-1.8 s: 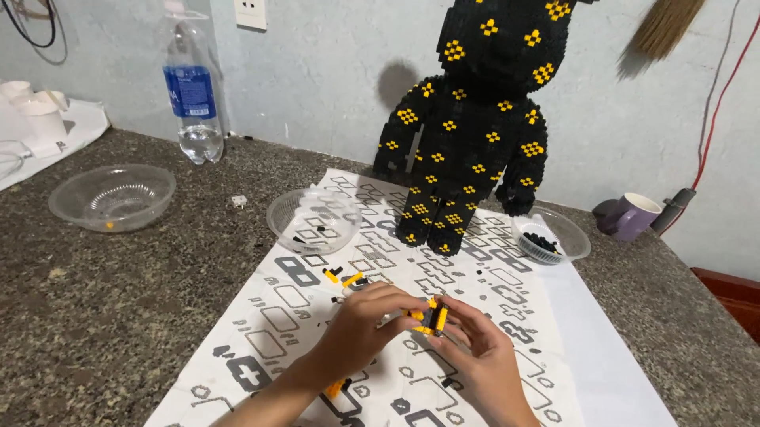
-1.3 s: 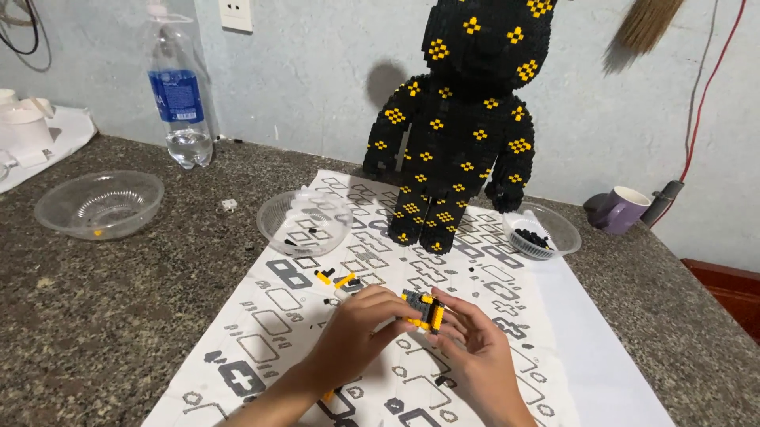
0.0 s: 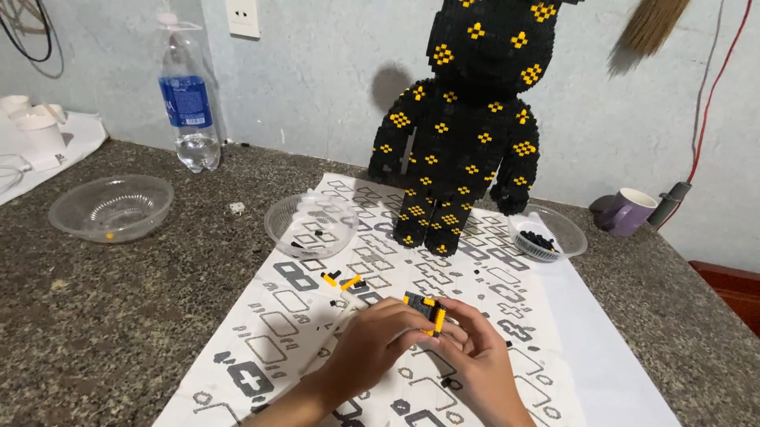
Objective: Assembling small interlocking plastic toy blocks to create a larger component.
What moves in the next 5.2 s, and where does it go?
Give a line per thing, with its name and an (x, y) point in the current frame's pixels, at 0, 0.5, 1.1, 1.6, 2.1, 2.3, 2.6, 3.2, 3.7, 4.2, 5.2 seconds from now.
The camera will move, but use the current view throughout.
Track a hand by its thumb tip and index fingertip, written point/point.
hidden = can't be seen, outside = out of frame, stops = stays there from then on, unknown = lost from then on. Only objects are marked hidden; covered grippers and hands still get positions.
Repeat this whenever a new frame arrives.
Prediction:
black and yellow block assembly: (426, 313) (424, 314) (424, 315) (427, 315) (428, 322) (426, 328) (425, 330) (424, 335) (425, 338) (422, 331) (427, 338)
left hand: (425, 333)/(433, 328) (432, 335)/(431, 332) (432, 335)/(427, 334) (419, 328)/(425, 331) (417, 324)/(428, 327) (417, 323)/(427, 323) (417, 321)/(425, 323) (420, 323)/(426, 329) (423, 324)/(426, 331) (435, 351)/(440, 312) (426, 329)/(433, 325)
right hand: (433, 339)/(438, 303) (432, 339)/(439, 305) (431, 339)/(435, 302) (429, 339)/(439, 295) (428, 342)/(438, 306) (429, 341)/(435, 310) (430, 340)/(434, 315) (426, 341)/(426, 315) (429, 340)/(425, 318) (440, 329)/(434, 313) (440, 335)/(433, 317)

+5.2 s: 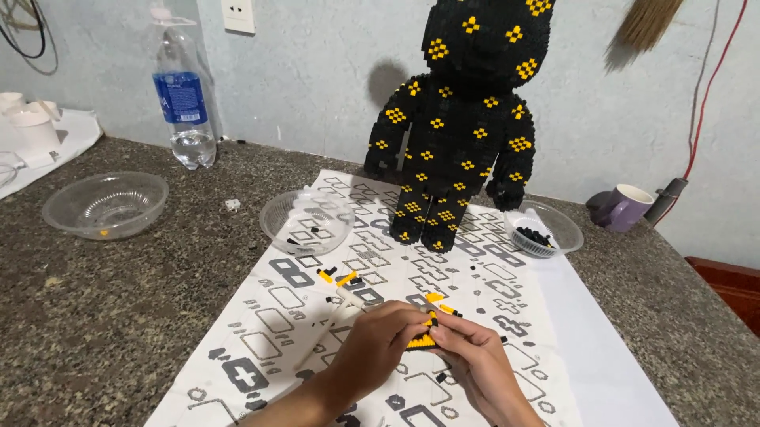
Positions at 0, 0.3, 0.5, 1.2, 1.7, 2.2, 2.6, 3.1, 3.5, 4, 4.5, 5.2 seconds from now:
black and yellow block assembly: (423, 333) (412, 329) (402, 333) stops
small white plastic hammer tool: (344, 298) (344, 298) (358, 304) (408, 328) (413, 306) (408, 319) (413, 317) (419, 310) (415, 329) (414, 322) (413, 322) (412, 330)
left hand: (421, 325)/(428, 320) (416, 328)/(420, 322) (367, 297)/(374, 305) (386, 338)/(399, 327) (395, 332)/(406, 296) (392, 343)/(401, 310) (394, 343)/(405, 312) (396, 340)/(413, 302) (392, 358)/(410, 317) (393, 346)/(409, 311) (395, 345)/(408, 309) (395, 355)/(403, 319)
right hand: (435, 330)/(428, 312) (423, 339)/(422, 314) (412, 350)/(416, 320) (413, 347)/(412, 314) (413, 349)/(415, 316) (411, 349)/(413, 312) (411, 347)/(411, 315) (413, 352)/(412, 323) (413, 352)/(413, 322) (413, 351)/(419, 311) (412, 353)/(416, 312) (412, 352)/(413, 315)

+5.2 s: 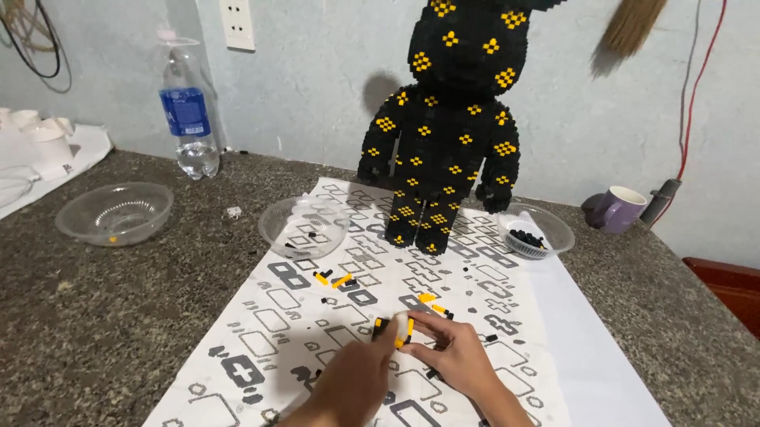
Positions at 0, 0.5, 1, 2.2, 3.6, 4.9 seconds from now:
black and yellow block assembly: (394, 332) (389, 331) (396, 333) (393, 329) (400, 330) (408, 308)
small white plastic hammer tool: (401, 326) (405, 325) (402, 315) (400, 329) (393, 314) (330, 302)
left hand: (386, 351)/(395, 317) (394, 356)/(401, 314) (388, 348)/(395, 306) (390, 360)/(395, 319) (379, 341)/(383, 300) (400, 320)/(400, 298)
right hand: (403, 349)/(406, 314) (402, 348)/(407, 312) (402, 350)/(409, 311) (400, 343)/(402, 312) (403, 348)/(405, 312) (419, 340)/(429, 289)

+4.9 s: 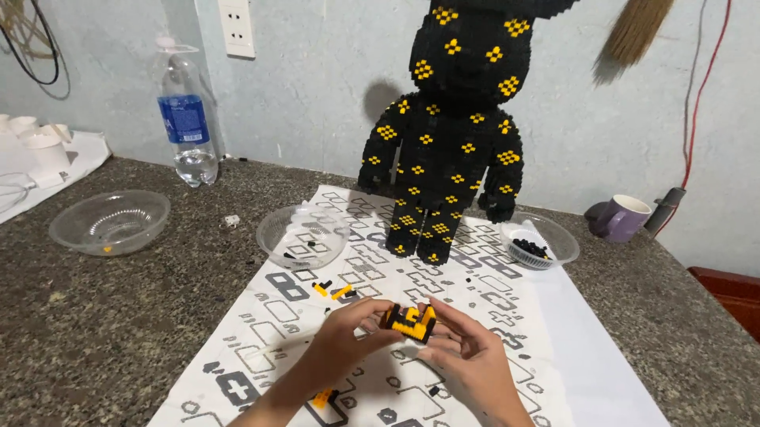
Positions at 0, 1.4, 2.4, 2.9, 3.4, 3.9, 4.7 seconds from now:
black and yellow block assembly: (408, 321) (399, 344) (402, 335) (400, 329) (399, 351) (396, 355) (395, 363)
small yellow block strip: (440, 321) (440, 321) (440, 321) (440, 321) (440, 321) (432, 336) (410, 338)
left hand: (401, 335)/(400, 312) (401, 356)/(410, 326) (401, 351)/(405, 304) (400, 344)/(396, 327) (397, 386)/(386, 354) (412, 388)/(395, 354) (409, 344)/(421, 322)
right hand: (421, 355)/(430, 301) (421, 357)/(412, 322) (409, 359)/(399, 328) (410, 351)/(407, 321) (445, 333)/(447, 313) (439, 341)/(435, 326) (419, 348)/(418, 323)

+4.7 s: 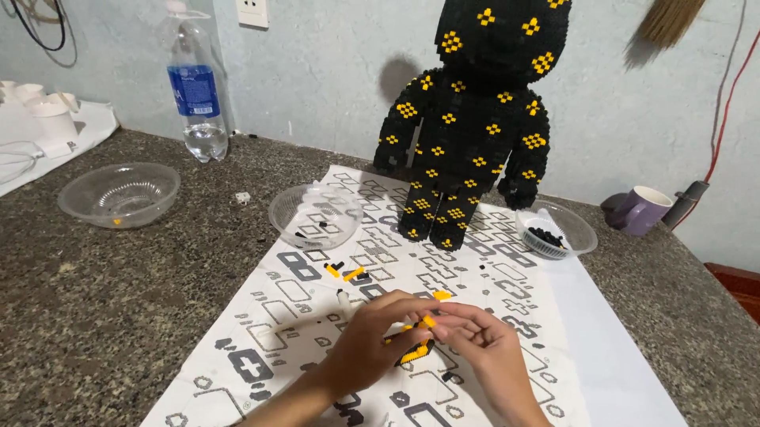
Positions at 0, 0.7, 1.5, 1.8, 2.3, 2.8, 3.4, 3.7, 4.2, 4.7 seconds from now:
black and yellow block assembly: (413, 346) (417, 344) (415, 331) (423, 323) (427, 321) (429, 320) (428, 321) (426, 321) (425, 321) (424, 328)
left hand: (429, 328)/(441, 307) (432, 319)/(437, 319) (417, 344)/(423, 340) (428, 340)/(425, 338) (428, 339)/(426, 340) (430, 339)/(428, 339) (429, 338)/(425, 342) (427, 338)/(422, 343) (427, 342)/(422, 344) (419, 341)/(414, 347)
right hand: (436, 332)/(434, 307) (448, 318)/(441, 310) (412, 348)/(418, 312) (420, 342)/(427, 305) (427, 342)/(430, 304) (422, 346)/(431, 298) (424, 346)/(432, 304) (423, 347)/(431, 304) (421, 347)/(429, 306) (417, 352)/(432, 324)

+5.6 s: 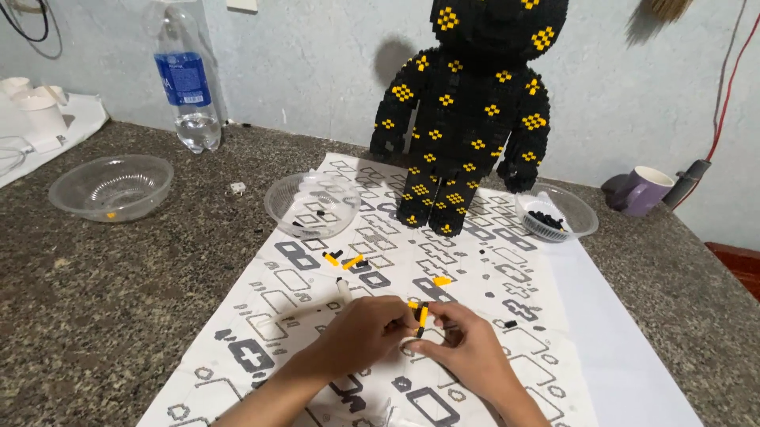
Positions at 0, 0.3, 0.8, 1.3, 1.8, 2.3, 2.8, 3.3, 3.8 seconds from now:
black and yellow block assembly: (417, 319) (418, 323) (418, 325) (417, 326) (417, 326) (414, 328) (404, 329) stops
right hand: (409, 345)/(424, 311) (415, 341)/(417, 310) (425, 326)/(416, 311) (423, 329)/(416, 314) (423, 329)/(418, 314) (426, 330)/(418, 312) (428, 331)/(418, 312) (421, 328)/(417, 312) (421, 329)/(416, 312)

